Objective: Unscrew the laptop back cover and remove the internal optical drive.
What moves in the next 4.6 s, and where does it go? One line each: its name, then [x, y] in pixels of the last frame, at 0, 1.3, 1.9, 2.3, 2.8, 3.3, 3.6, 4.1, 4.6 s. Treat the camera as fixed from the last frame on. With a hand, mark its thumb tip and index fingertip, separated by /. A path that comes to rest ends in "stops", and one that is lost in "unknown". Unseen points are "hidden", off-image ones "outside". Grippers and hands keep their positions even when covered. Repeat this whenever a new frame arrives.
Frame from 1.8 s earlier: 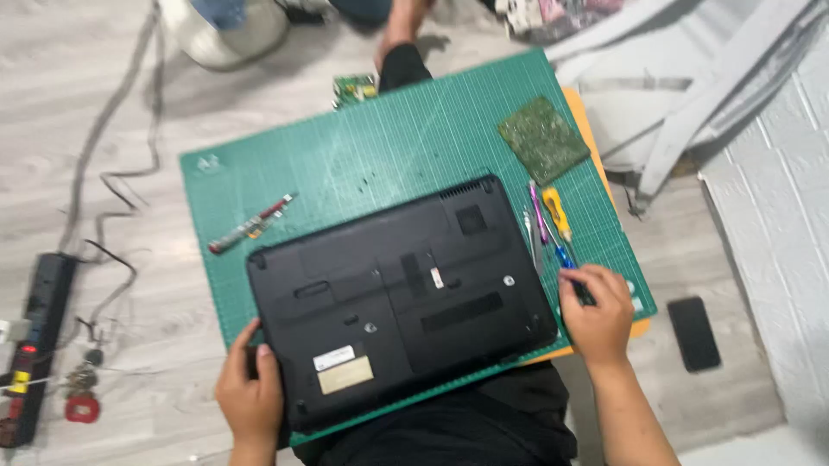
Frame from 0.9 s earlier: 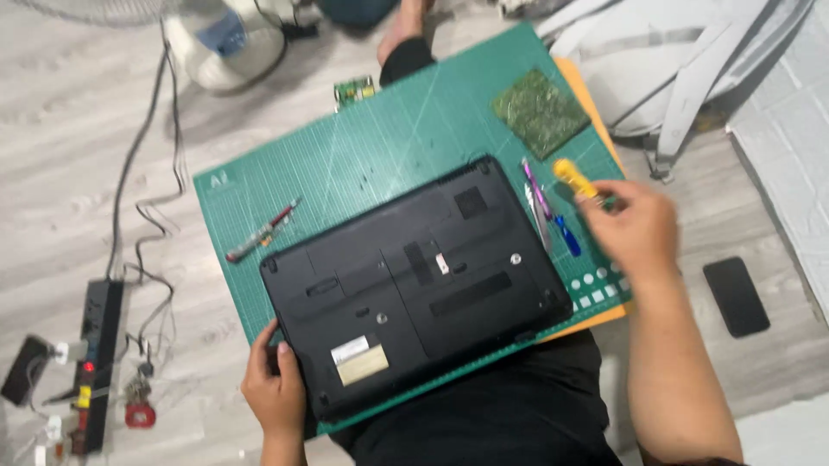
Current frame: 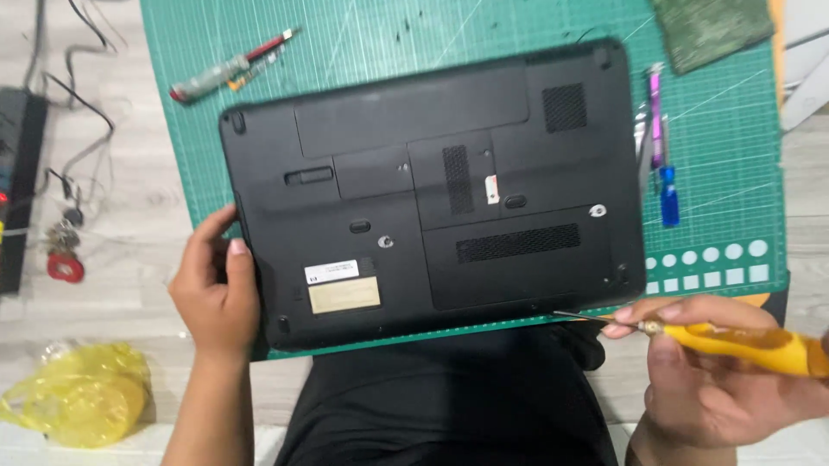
yellow-handled screwdriver: [712, 340] [299, 395] [237, 403] [212, 438] [217, 418] [237, 393] [246, 382] hidden hidden
left hand: [237, 248]/[227, 212] [241, 256]/[221, 220] [235, 260]/[216, 223] [238, 260]/[220, 223] [238, 261]/[220, 224] [237, 259]/[222, 224] [242, 266]/[234, 241] [236, 397]/[272, 370] [322, 352]/[303, 355]
right hand: [664, 329]/[800, 330] [326, 396]/[305, 400] [269, 398]/[219, 418] outside outside [232, 418]/[249, 420] [258, 448]/[284, 433] [246, 386]/[272, 385] outside/[255, 454]

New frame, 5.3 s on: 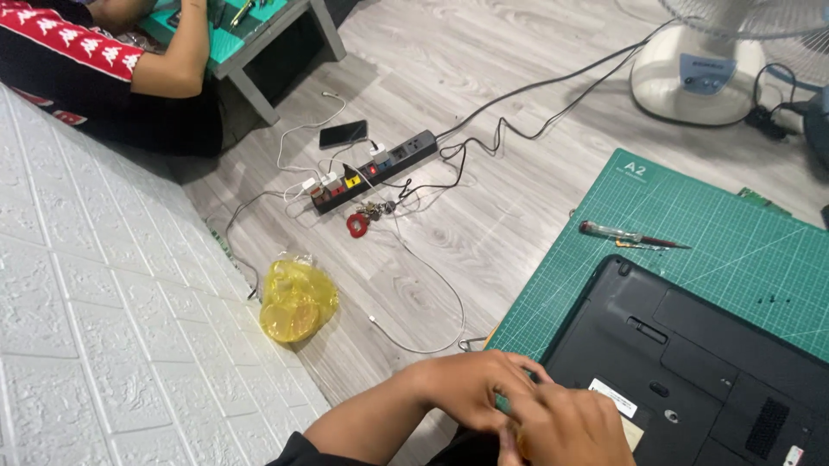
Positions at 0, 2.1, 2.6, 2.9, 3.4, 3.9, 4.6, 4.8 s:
yellow-handled screwdriver: hidden [528, 401] [521, 382] [547, 363] [538, 394] [578, 367] [610, 337] [607, 321]
left hand: [506, 426]/[532, 428] [534, 416]/[526, 395] [545, 426]/[541, 396] [556, 407]/[564, 377] [577, 438]/[582, 404] [563, 372]/[591, 371] [583, 345]/[622, 336] [567, 309]/[622, 309]

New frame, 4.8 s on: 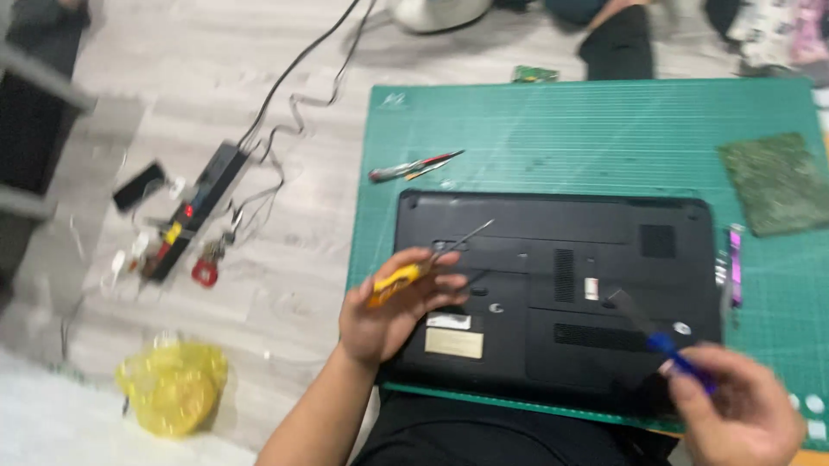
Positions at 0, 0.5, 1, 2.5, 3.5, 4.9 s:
yellow-handled screwdriver: [417, 271] [431, 251] [428, 264] stops
small blue screwdriver: [667, 347] [396, 397] [336, 389] [365, 405] hidden [357, 397]
left hand: [373, 284]/[428, 251] [379, 252]/[449, 223] [381, 263]/[459, 235] stops
right hand: [675, 385]/[701, 362] [478, 409]/[473, 392] [416, 416]/[417, 397] [441, 428]/[412, 404] [424, 418]/[396, 394] [437, 411]/[416, 374]

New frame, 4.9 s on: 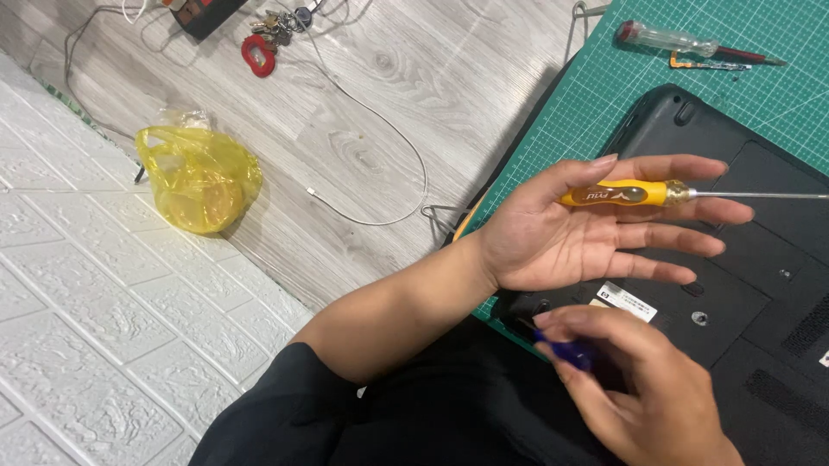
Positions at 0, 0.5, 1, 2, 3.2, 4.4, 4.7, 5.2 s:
yellow-handled screwdriver: [657, 193] [657, 193] [656, 193] [656, 193] [635, 426] [614, 395] [572, 399] [555, 347]
small blue screwdriver: [563, 351] [577, 346] [566, 348] [582, 346] [784, 371] stops
left hand: [609, 165]/[710, 169] [609, 166]/[710, 169] [608, 167]/[711, 168] [609, 165]/[709, 168] outside/[690, 404] [525, 352]/[572, 232] [521, 346]/[573, 234] [529, 349]/[576, 233]
right hand: [561, 361]/[565, 317] [546, 345]/[571, 323] [538, 347]/[554, 319] [568, 363]/[578, 334] [631, 428]/[642, 404] [571, 396]/[587, 370] [532, 396]/[540, 373] [557, 408]/[578, 366]

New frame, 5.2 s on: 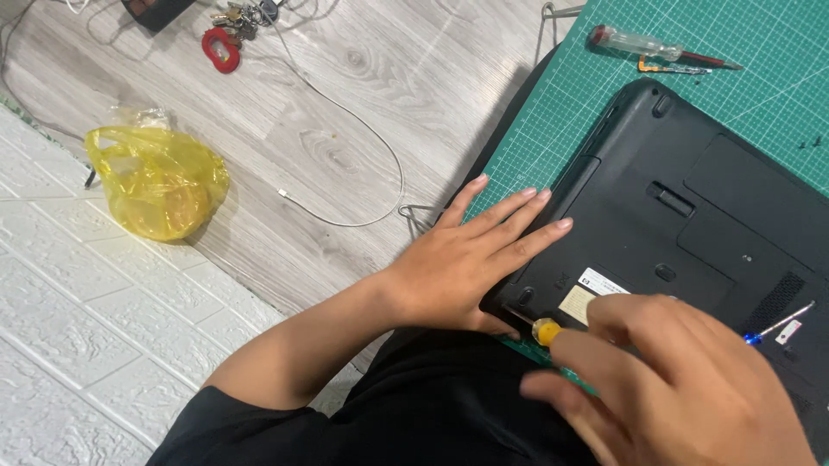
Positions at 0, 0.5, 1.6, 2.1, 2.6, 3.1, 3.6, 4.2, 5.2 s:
yellow-handled screwdriver: [547, 333] [523, 339] [535, 359] [523, 347] [539, 343] [615, 337] [730, 375] [766, 387] [757, 398]
left hand: [515, 337]/[560, 222] [509, 321]/[529, 337] [522, 354]/[547, 344] [482, 349]/[549, 347] [517, 342]/[539, 331] [541, 279]/[542, 217] [536, 227]/[545, 168] [531, 223]/[526, 182] [537, 213]/[522, 179]
right hand: [550, 391]/[570, 349] [545, 445]/[530, 411] outside/[533, 409] outside/[509, 450] [558, 446]/[528, 409] [647, 357]/[681, 336] [810, 375]/outside [828, 366]/outside outside

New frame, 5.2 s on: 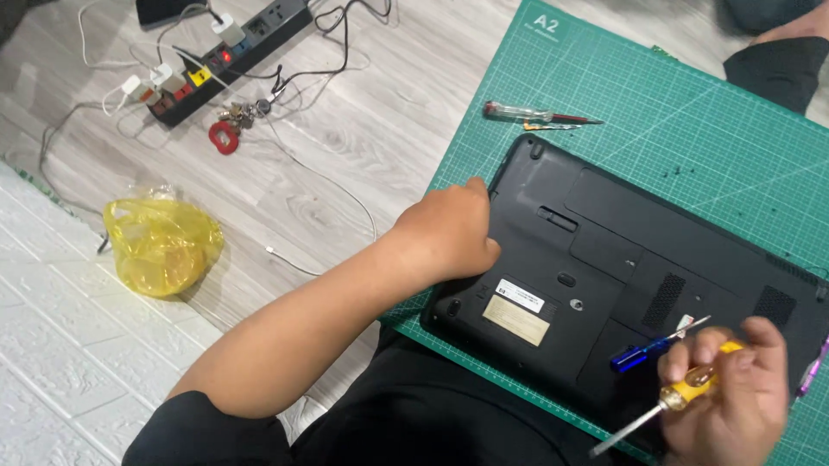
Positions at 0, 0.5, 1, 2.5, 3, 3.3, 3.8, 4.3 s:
yellow-handled screwdriver: [681, 392] [666, 181] [615, 160] [558, 312] [535, 334] [553, 297] [549, 311] [560, 271]
black laptop: [628, 304] [622, 280] [607, 269] [622, 283] stops
left hand: [479, 239]/[468, 215] [462, 277]/[467, 244] [480, 305]/[468, 262] [470, 286]/[467, 233] [466, 284]/[463, 229] [466, 280]/[470, 223] [470, 260]/[477, 221] [476, 264]/[476, 221]
right hand: [753, 348]/[756, 318] [529, 231]/[506, 205] [519, 219]/[522, 214] [565, 331]/[606, 366] [521, 365]/[545, 338] [539, 318]/[566, 325] [542, 318]/[573, 331] [539, 278]/[564, 291]

